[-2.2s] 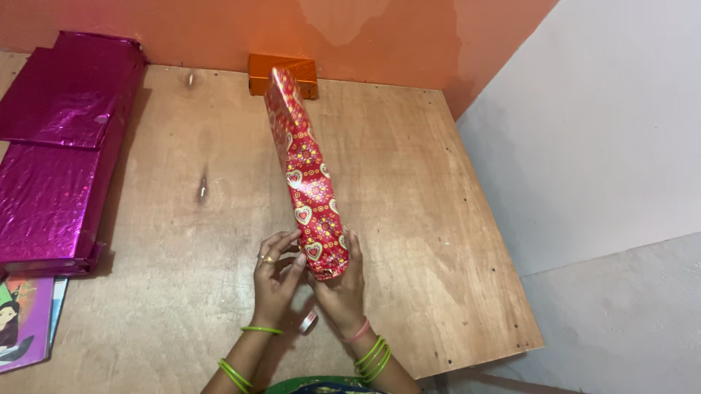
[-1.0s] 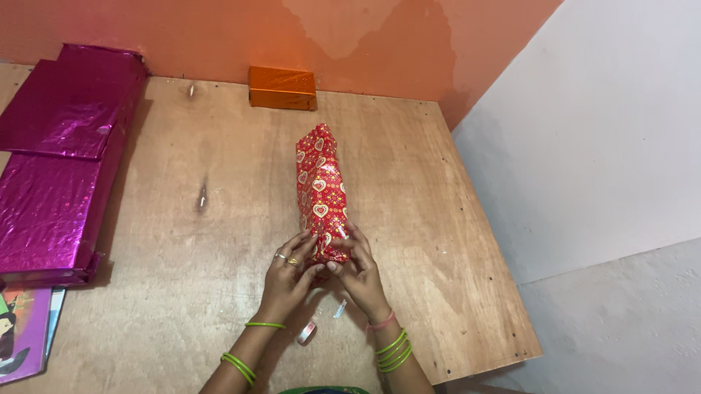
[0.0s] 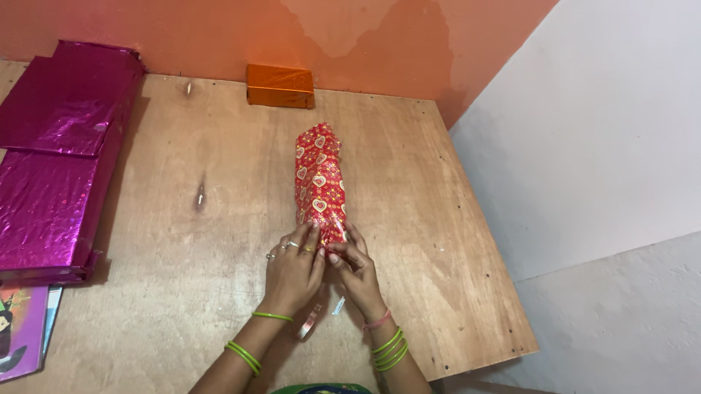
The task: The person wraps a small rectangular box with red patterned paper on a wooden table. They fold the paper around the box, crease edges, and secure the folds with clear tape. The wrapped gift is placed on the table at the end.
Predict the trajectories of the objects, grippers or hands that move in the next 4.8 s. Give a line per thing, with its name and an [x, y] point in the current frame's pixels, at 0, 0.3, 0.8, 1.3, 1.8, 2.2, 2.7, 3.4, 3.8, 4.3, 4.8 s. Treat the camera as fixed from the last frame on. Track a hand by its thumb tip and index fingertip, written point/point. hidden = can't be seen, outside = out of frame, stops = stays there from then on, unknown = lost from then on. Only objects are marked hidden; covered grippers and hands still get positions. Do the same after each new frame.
box wrapped in red heart-patterned paper: [321, 196] [322, 196] [320, 193] [319, 194] [321, 194] [321, 195] [324, 195] [341, 192] [358, 198] [346, 217] [340, 220]
left hand: [322, 253]/[314, 226] [322, 252]/[318, 226] [320, 257]/[318, 240] [326, 247]/[314, 243] [324, 255]/[324, 245] [318, 271]/[328, 251] [318, 261]/[325, 249] [287, 256]/[270, 232] [306, 272]/[288, 254] [292, 249]/[287, 242] [281, 236]/[288, 246]
right hand: [331, 257]/[328, 250] [338, 257]/[335, 252] [331, 248]/[338, 226] [328, 249]/[334, 220] [334, 253]/[337, 230] [335, 255]/[342, 230] [332, 248]/[341, 225] [370, 254]/[367, 235] [384, 260]/[370, 243] [362, 274]/[350, 258] [354, 281]/[342, 262]

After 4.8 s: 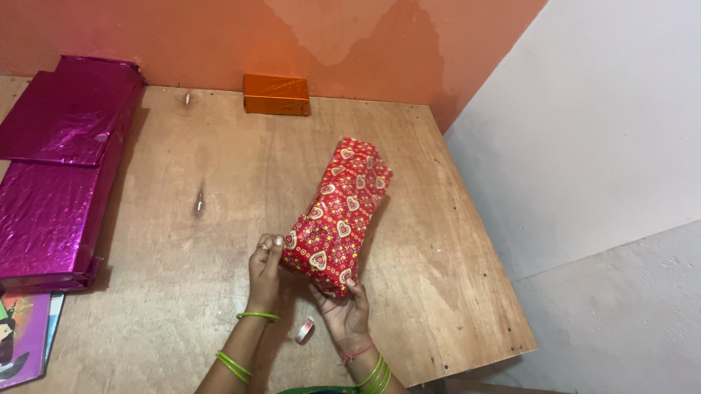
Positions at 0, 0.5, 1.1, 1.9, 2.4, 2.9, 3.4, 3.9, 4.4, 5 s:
box wrapped in red heart-patterned paper: [336, 220] [356, 211] [359, 209] [338, 213] [306, 201] [300, 200] [306, 203] [310, 209] [312, 205] [306, 201]
left hand: [279, 237]/[286, 246] [284, 241]/[283, 234] [278, 241]/[286, 241] [297, 262]/[309, 241] [263, 251]/[284, 244] [271, 265]/[292, 251] [293, 267]/[312, 256] [309, 255]/[287, 238] [314, 259]/[289, 239] [307, 255]/[292, 234]
right hand: [352, 279]/[340, 261] [348, 289]/[363, 252] [343, 300]/[368, 255] [362, 297]/[351, 262] [336, 283]/[352, 242] [336, 276]/[330, 260] [340, 272]/[327, 255] [310, 308]/[310, 278] [316, 282]/[319, 277] [312, 274]/[330, 234]

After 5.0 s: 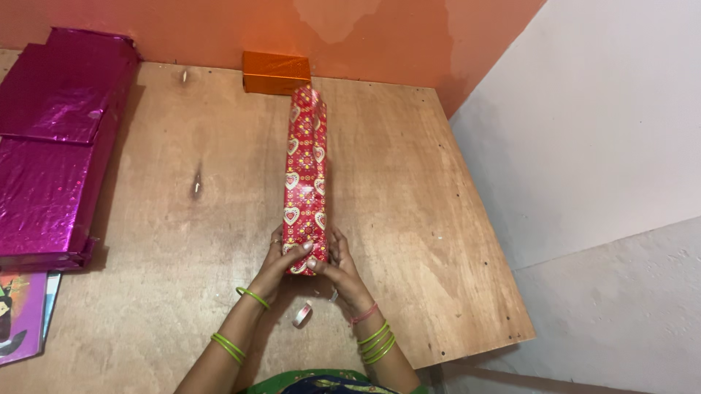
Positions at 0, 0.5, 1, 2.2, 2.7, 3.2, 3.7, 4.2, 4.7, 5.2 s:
box wrapped in red heart-patterned paper: [306, 188] [302, 182] [297, 186] [310, 243] [302, 218] [302, 202] [306, 205] [311, 204] [313, 209] [318, 205]
left hand: [306, 243]/[290, 221] [313, 264]/[302, 225] [278, 248]/[253, 212] [288, 265]/[280, 213] [281, 251]/[247, 225] [287, 245]/[279, 210] [298, 235]/[290, 203] [293, 233]/[294, 203] [292, 234]/[284, 202] [308, 161]/[331, 130]
right hand: [310, 262]/[330, 223] [315, 279]/[352, 216] [333, 274]/[369, 209] [347, 250]/[354, 215] [337, 241]/[350, 215] [315, 246]/[326, 207] [302, 243]/[304, 215] [307, 237]/[311, 207] [343, 222]/[363, 184] [350, 182]/[345, 152]

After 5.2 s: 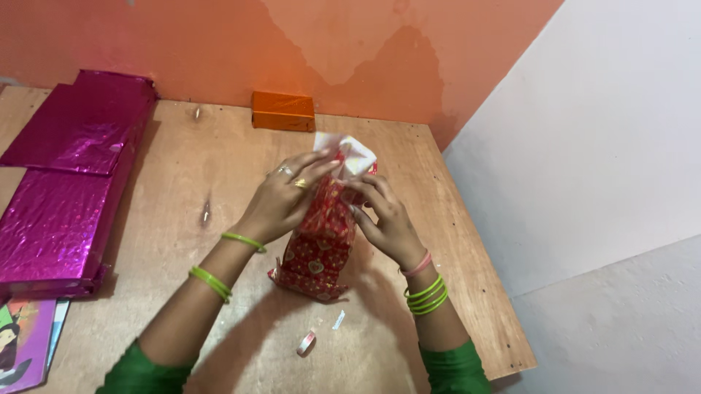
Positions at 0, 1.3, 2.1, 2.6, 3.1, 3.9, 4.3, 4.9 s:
box wrapped in red heart-patterned paper: [322, 231] [298, 226] [320, 224] [327, 224] [309, 204] [316, 205] [317, 246] [316, 249]
left hand: [312, 191]/[334, 162] [282, 169]/[288, 162] [298, 224]/[303, 182] [303, 248]/[311, 211] [301, 231]/[288, 177] [307, 225]/[286, 180] [295, 238]/[282, 208] [296, 272]/[277, 243]
right hand: [351, 209]/[346, 182] [311, 257]/[307, 233] [359, 203]/[363, 189] [384, 227]/[391, 220] [366, 227]/[407, 160] [399, 241]/[406, 223] [345, 263]/[366, 215] [344, 275]/[358, 243]

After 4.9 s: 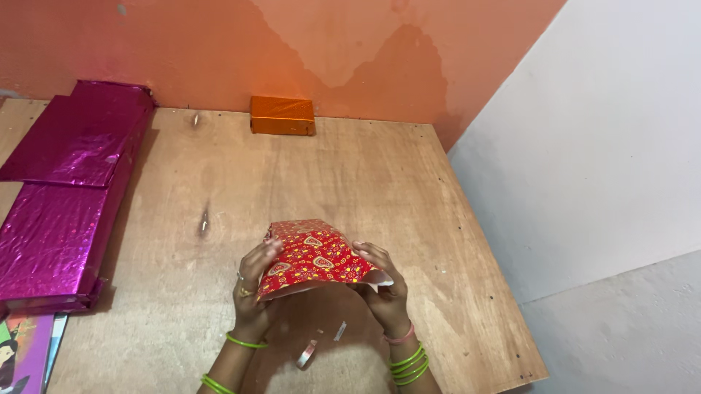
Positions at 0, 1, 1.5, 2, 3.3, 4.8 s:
box wrapped in red heart-patterned paper: [315, 258] [303, 271] [311, 237] [310, 242] [308, 244] [310, 248]
left hand: [295, 282]/[275, 253] [267, 309]/[267, 302] [272, 278]/[277, 275] [279, 301]/[284, 294] [272, 293]/[273, 288] [273, 306]/[266, 295]
right hand: [345, 285]/[358, 252] [358, 305]/[356, 302] [341, 276]/[337, 266] [338, 303]/[336, 290] [335, 299]/[335, 298] [341, 296]/[347, 293]

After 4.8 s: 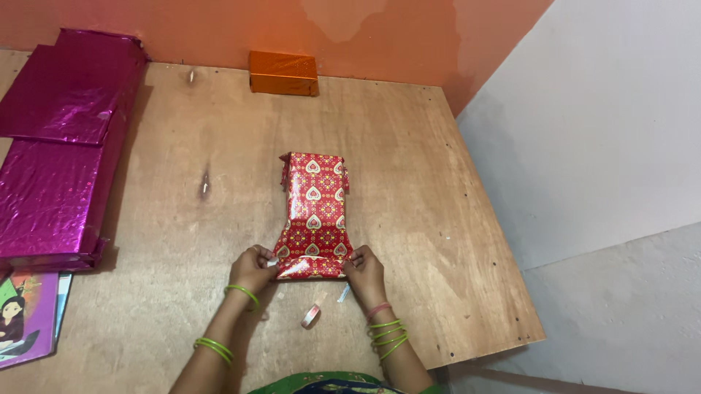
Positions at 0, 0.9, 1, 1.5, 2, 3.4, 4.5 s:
box wrapped in red heart-patterned paper: [314, 213] [317, 216] [315, 216] [316, 218] [317, 217] [310, 216] [309, 227]
left hand: [277, 269]/[270, 259] [286, 278]/[287, 265] [286, 280]/[287, 267] [286, 286]/[285, 274] [285, 286]/[288, 276] [286, 255]/[277, 230] [286, 275]/[267, 242]
right hand: [345, 262]/[352, 258] [340, 275]/[339, 269] [338, 278]/[337, 273] [339, 294]/[330, 277] [336, 288]/[328, 277] [343, 256]/[341, 241] [338, 270]/[337, 253]

